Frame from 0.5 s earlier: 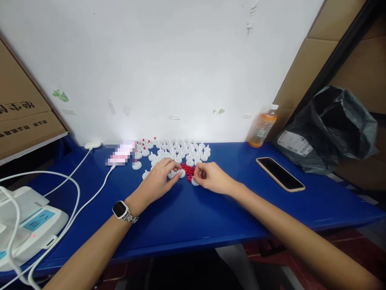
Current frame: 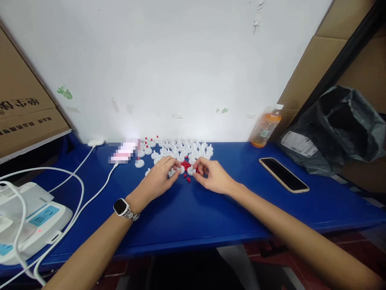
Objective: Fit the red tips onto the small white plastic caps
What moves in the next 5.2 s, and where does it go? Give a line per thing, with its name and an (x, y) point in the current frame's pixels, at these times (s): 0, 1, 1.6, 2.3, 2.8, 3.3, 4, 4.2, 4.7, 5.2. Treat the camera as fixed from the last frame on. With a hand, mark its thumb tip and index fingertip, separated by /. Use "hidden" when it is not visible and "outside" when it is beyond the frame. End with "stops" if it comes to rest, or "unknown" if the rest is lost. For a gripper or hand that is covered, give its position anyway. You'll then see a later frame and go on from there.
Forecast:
left hand: (181, 170)/(181, 170) (177, 166)/(177, 166) (177, 165)/(176, 167) (188, 179)/(188, 182) (185, 171)/(182, 168) (183, 172)/(181, 173) (188, 185)/(184, 180) (185, 185)/(185, 187) (183, 158)/(185, 158) (180, 164)/(179, 164)
right hand: (195, 174)/(194, 170) (184, 177)/(185, 176) (185, 168)/(184, 169) (207, 178)/(207, 180) (200, 173)/(198, 167) (202, 173)/(201, 173) (183, 155)/(182, 157) (198, 158)/(194, 158) (206, 172)/(205, 171) (192, 169)/(192, 168)

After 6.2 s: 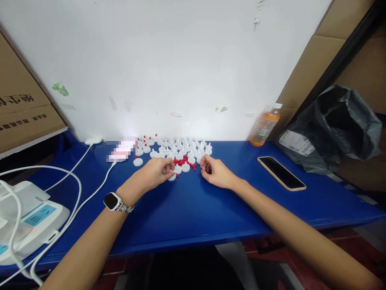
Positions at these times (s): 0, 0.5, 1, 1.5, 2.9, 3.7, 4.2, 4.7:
white plastic cap with red tip: (138, 162) (138, 162) (138, 162) (138, 162) hidden (130, 161) hidden hidden
small white plastic cap: hidden hidden hidden hidden hidden hidden (166, 150) (154, 158)
left hand: (174, 172)/(173, 172) (178, 175)/(177, 173) (177, 175)/(177, 176) (182, 173)/(179, 174) (164, 156)/(165, 157) (133, 163)/(128, 157) (165, 155)/(164, 150) (160, 162)/(161, 153)
right hand: (205, 173)/(202, 168) (199, 171)/(199, 168) (195, 170)/(194, 171) (190, 156)/(186, 152) (190, 153)/(187, 150) (132, 156)/(134, 156) (177, 137)/(181, 149) (168, 152)/(169, 152)

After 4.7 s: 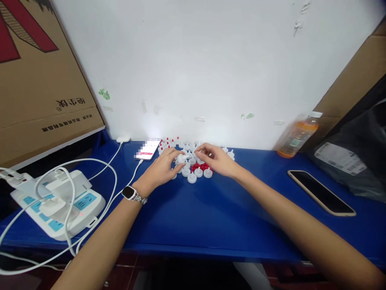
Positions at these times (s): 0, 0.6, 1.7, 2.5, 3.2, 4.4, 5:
left hand: (186, 164)/(187, 155) (152, 161)/(156, 160) (181, 158)/(182, 149) (171, 162)/(166, 156) (150, 161)/(153, 160) (185, 163)/(184, 152) (164, 155)/(163, 152)
right hand: (196, 155)/(194, 155) (168, 158)/(168, 159) (208, 140)/(211, 154) (165, 154)/(168, 152) (160, 151)/(162, 148) (196, 150)/(196, 156) (184, 149)/(182, 149)

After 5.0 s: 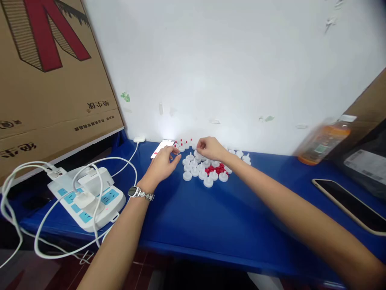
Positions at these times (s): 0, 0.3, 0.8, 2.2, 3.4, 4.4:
left hand: (181, 155)/(180, 152) (186, 157)/(185, 156) (185, 157)/(183, 158) (214, 168)/(217, 160) (187, 156)/(183, 154) (200, 158)/(194, 148)
right hand: (201, 150)/(199, 150) (202, 155)/(200, 156) (201, 157)/(197, 158) (214, 156)/(218, 168) (195, 144)/(194, 144) (201, 149)/(202, 154)

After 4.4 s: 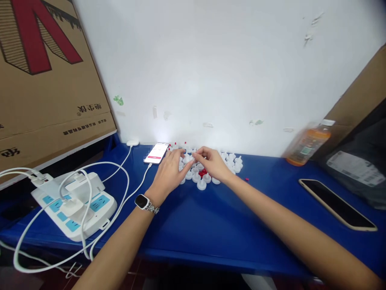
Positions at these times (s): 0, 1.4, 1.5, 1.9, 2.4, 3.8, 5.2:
left hand: (192, 162)/(187, 152) (197, 167)/(199, 157) (199, 170)/(200, 160) (189, 160)/(181, 146) (181, 159)/(177, 161) (187, 159)/(182, 148) (181, 163)/(179, 160)
right hand: (193, 154)/(195, 158) (208, 161)/(211, 167) (206, 164)/(206, 167) (190, 148)/(190, 150) (181, 151)/(181, 153) (189, 148)/(189, 151) (194, 143)/(192, 142)

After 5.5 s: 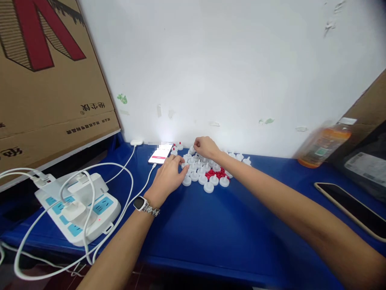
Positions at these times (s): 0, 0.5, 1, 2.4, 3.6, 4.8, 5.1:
left hand: (188, 166)/(185, 164) (190, 166)/(186, 166) (190, 167)/(186, 166) (212, 171)/(213, 163) (181, 170)/(175, 177) (210, 170)/(209, 165) (211, 169)/(213, 158)
right hand: (196, 146)/(195, 147) (198, 146)/(195, 147) (197, 151)/(195, 152) (214, 157)/(217, 171) (186, 151)/(184, 152) (211, 156)/(216, 170) (212, 158)/(222, 165)

